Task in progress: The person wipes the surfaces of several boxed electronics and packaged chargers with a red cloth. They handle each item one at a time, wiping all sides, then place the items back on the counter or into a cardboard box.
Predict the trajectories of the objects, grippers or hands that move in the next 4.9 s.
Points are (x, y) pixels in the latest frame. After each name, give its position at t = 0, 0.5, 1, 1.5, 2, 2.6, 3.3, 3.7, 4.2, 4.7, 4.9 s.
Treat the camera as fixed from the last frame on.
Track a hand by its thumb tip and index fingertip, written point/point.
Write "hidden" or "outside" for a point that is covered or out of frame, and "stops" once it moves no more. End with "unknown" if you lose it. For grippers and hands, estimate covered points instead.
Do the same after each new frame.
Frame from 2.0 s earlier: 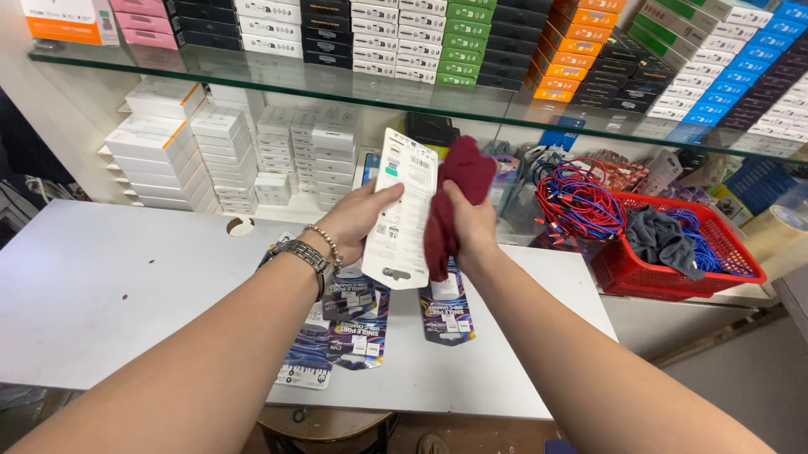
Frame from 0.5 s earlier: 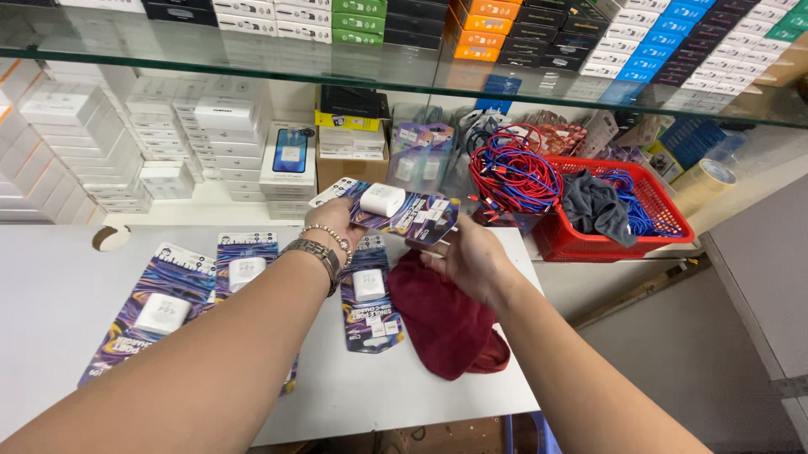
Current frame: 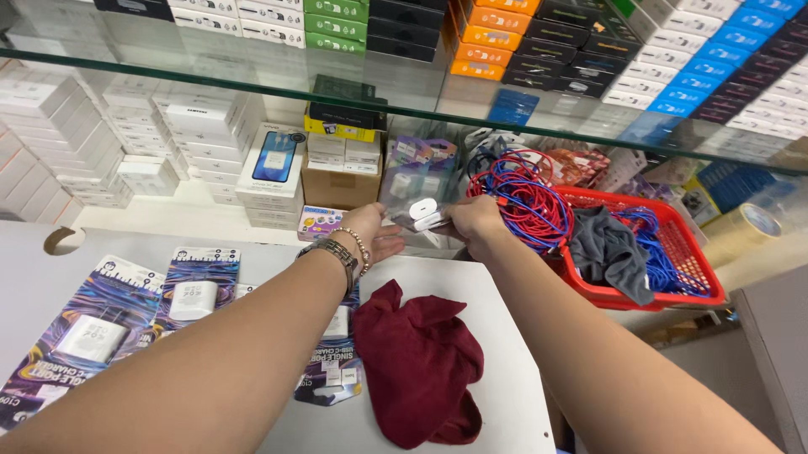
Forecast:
dark red cloth: (419, 363) (419, 363) (419, 363) (419, 363) (419, 363) (419, 363) (422, 348) (392, 321) (360, 245) (358, 258) (318, 235)
purple charger blister pack: (423, 216) (415, 239) (405, 208) (408, 204) (405, 209) (411, 202) (410, 195) stops
purple charger blister pack: (333, 347) (333, 347) (333, 347) (333, 347) (333, 347) (333, 347) (339, 325) (338, 303) (291, 229) (237, 219) (253, 233)
left hand: (383, 208)/(388, 214) (352, 218)/(359, 224) (347, 210)/(356, 216) (340, 210)/(350, 214) (354, 202)/(363, 208) (377, 215)/(384, 220) (342, 331)/(355, 282) (368, 308)/(351, 277) (298, 220)/(302, 216) (229, 179)/(284, 200) (185, 197)/(244, 241)
right hand: (441, 209)/(440, 211) (429, 246)/(431, 250) (432, 177)/(422, 194) (414, 197)/(415, 199) (416, 183)/(408, 193) (422, 198)/(433, 189) (408, 374)/(430, 319) (368, 332)/(400, 292) (366, 206)/(341, 212) (341, 218)/(331, 220) (274, 249)/(296, 203)

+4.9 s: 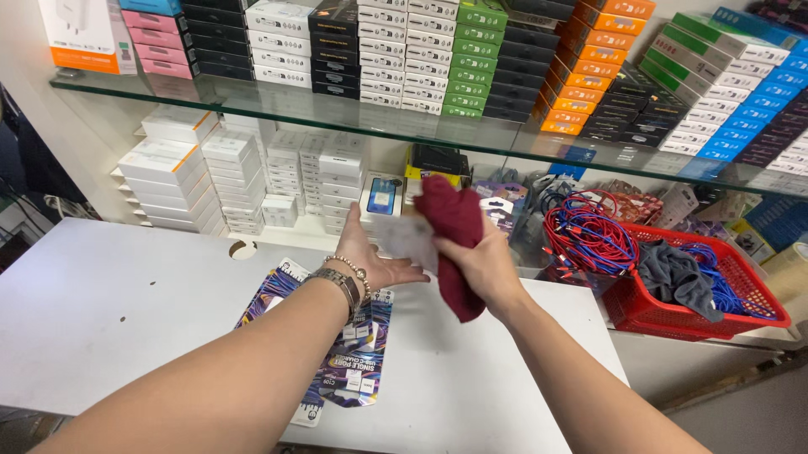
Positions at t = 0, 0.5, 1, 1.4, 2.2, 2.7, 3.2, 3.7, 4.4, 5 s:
dark red cloth: (454, 240) (406, 255) (428, 266) (490, 263) (491, 274) (496, 368) (496, 368) (496, 368) (501, 381) (426, 297)
purple charger blister pack: (403, 240) (400, 207) (433, 213) (443, 259) (458, 272) (469, 264) (515, 220) (502, 245) (510, 245) (510, 245)
purple charger blister pack: (347, 284) (347, 284) (347, 284) (347, 284) (347, 284) (347, 284) (347, 284) (347, 284) (356, 290) (391, 287)
left hand: (351, 215)/(376, 252) (375, 214)/(400, 211) (414, 251)/(425, 246) (435, 278)/(435, 253) (451, 277)/(464, 250) (467, 254)/(466, 247) (487, 231)/(481, 210) (482, 242)/(479, 235) (383, 303)/(337, 271) (397, 258)/(411, 256)
right hand: (434, 244)/(442, 217) (404, 272)/(408, 237) (424, 241)/(437, 232) (504, 228)/(498, 229) (488, 242)/(501, 242) (503, 270)/(496, 280) (535, 209)/(530, 209) (503, 247)/(501, 242) (476, 367)/(505, 309) (439, 286)/(459, 258)

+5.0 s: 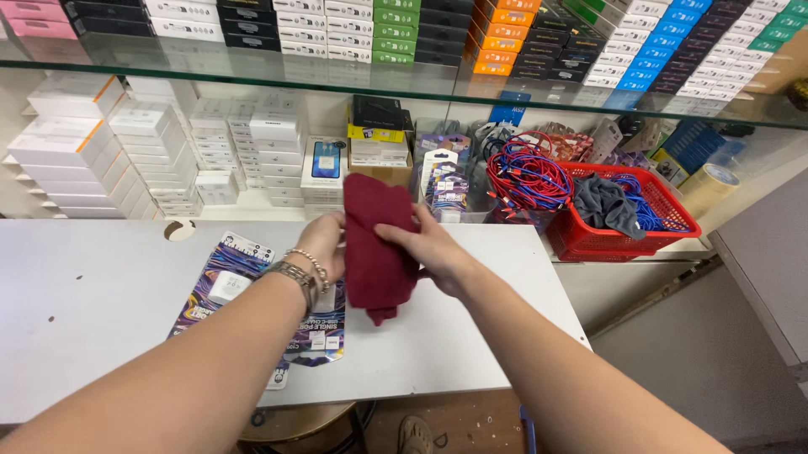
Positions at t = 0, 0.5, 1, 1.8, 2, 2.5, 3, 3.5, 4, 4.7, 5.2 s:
dark red cloth: (379, 248) (429, 236) (450, 216) (443, 206) (429, 234) (474, 306) (459, 309) (459, 309) (459, 309) (433, 288) (393, 276)
purple charger blister pack: (339, 239) (377, 226) (406, 213) (386, 198) (362, 193) (402, 207) (471, 162) (446, 188) (456, 171) (445, 186) (445, 186)
purple charger blister pack: (322, 318) (322, 318) (322, 318) (322, 318) (322, 318) (322, 318) (322, 318) (322, 318) (322, 318) (330, 306) (367, 229)
left hand: (346, 213)/(361, 211) (386, 206)/(399, 206) (417, 215)/(424, 193) (399, 193)/(409, 181) (370, 183)/(376, 180) (395, 195)/(399, 198) (426, 190)/(427, 194) (425, 197)/(424, 201) (440, 190)/(443, 196) (349, 294)/(323, 276) (366, 250)/(367, 216)
right hand: (387, 233)/(407, 206) (430, 229)/(431, 212) (442, 178)/(445, 172) (439, 191)/(435, 184) (421, 226)/(426, 206) (462, 252)/(470, 252) (499, 164)/(500, 155) (441, 192)/(440, 181) (450, 195)/(457, 182) (437, 270)/(439, 244) (387, 232)/(383, 234)

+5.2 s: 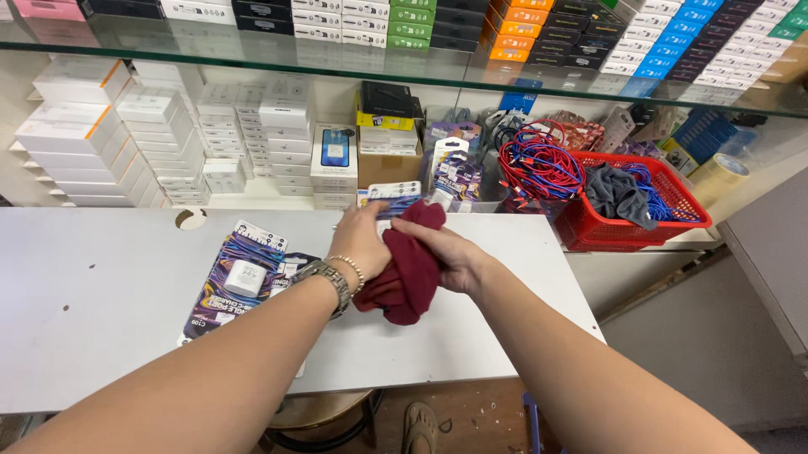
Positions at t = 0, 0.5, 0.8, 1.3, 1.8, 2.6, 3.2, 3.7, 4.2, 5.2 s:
dark red cloth: (407, 267) (421, 248) (446, 221) (453, 224) (436, 198) (429, 237) (475, 220) (406, 171) (454, 250) (408, 307)
purple charger blister pack: (385, 221) (394, 204) (383, 206) (396, 212) (390, 226) (370, 170) (416, 201) (406, 202) (382, 183) (521, 146)
left hand: (381, 241)/(381, 207) (413, 191)/(415, 191) (411, 202)/(399, 190) (424, 209)/(425, 188) (428, 216)/(430, 178) (352, 138)/(368, 139) (418, 226)/(423, 160) (373, 126)/(419, 137) (356, 128)/(391, 147) (472, 174)/(456, 150)
right hand: (403, 224)/(398, 225) (427, 189)/(420, 196) (459, 161)/(448, 176) (450, 169)/(439, 168) (431, 142)/(429, 149) (431, 186)/(422, 189) (463, 168)/(454, 173) (390, 157)/(405, 141) (448, 220)/(460, 203) (542, 141)/(547, 130)

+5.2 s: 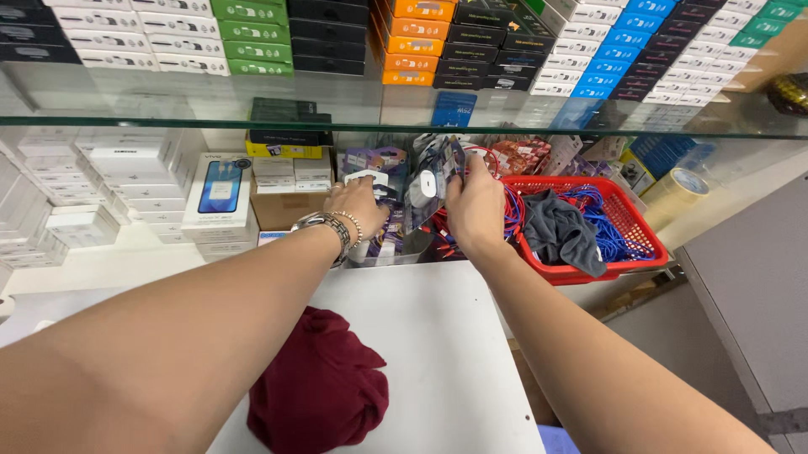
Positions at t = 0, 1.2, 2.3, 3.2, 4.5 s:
dark red cloth: (318, 385) (318, 385) (336, 363) (208, 301) (305, 261)
purple charger blister pack: (429, 187) (389, 225) stops
left hand: (386, 213)/(368, 182) (374, 227)/(377, 189) (115, 338)/(51, 317) (129, 273)/(158, 265) (238, 241)/(268, 243)
right hand: (458, 177)/(464, 161) (417, 183)/(418, 178) (301, 422)/(293, 323) (105, 333)/(191, 245) (293, 215)/(259, 227)

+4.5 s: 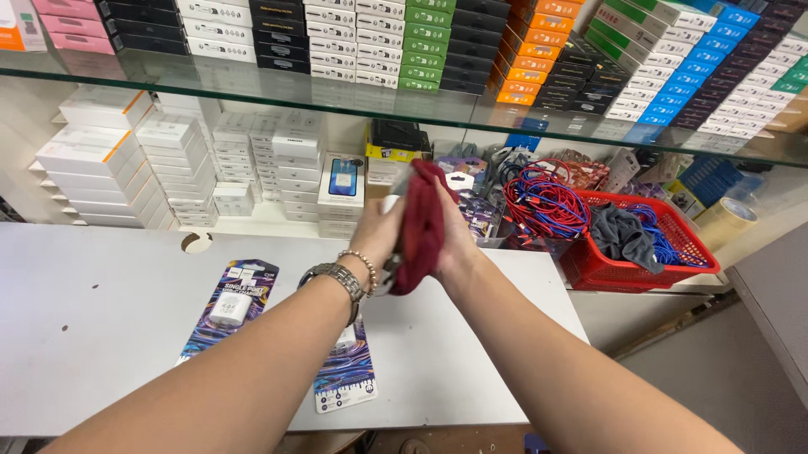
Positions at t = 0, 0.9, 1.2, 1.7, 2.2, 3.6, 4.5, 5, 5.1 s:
dark red cloth: (420, 227) (387, 256) (423, 234) (432, 225) (434, 270) (455, 314) stops
purple charger blister pack: (391, 227) (360, 183) (393, 219) (385, 234) (359, 224) (455, 220) (468, 209) (464, 195) (462, 201)
left hand: (414, 189)/(410, 203) (369, 147)/(348, 164) (381, 183)/(368, 176) (381, 198)/(395, 199) (325, 203)/(341, 211) (441, 208)/(438, 187) (449, 219)/(451, 195) (452, 212)/(443, 187) (451, 210)/(445, 190)
right hand: (437, 182)/(409, 190) (397, 211)/(384, 208) (427, 189)/(409, 193) (421, 193)/(429, 178) (426, 274)/(437, 240) (466, 194)/(457, 190) (475, 198)/(470, 194) (474, 185)/(475, 183) (462, 188)/(466, 191)

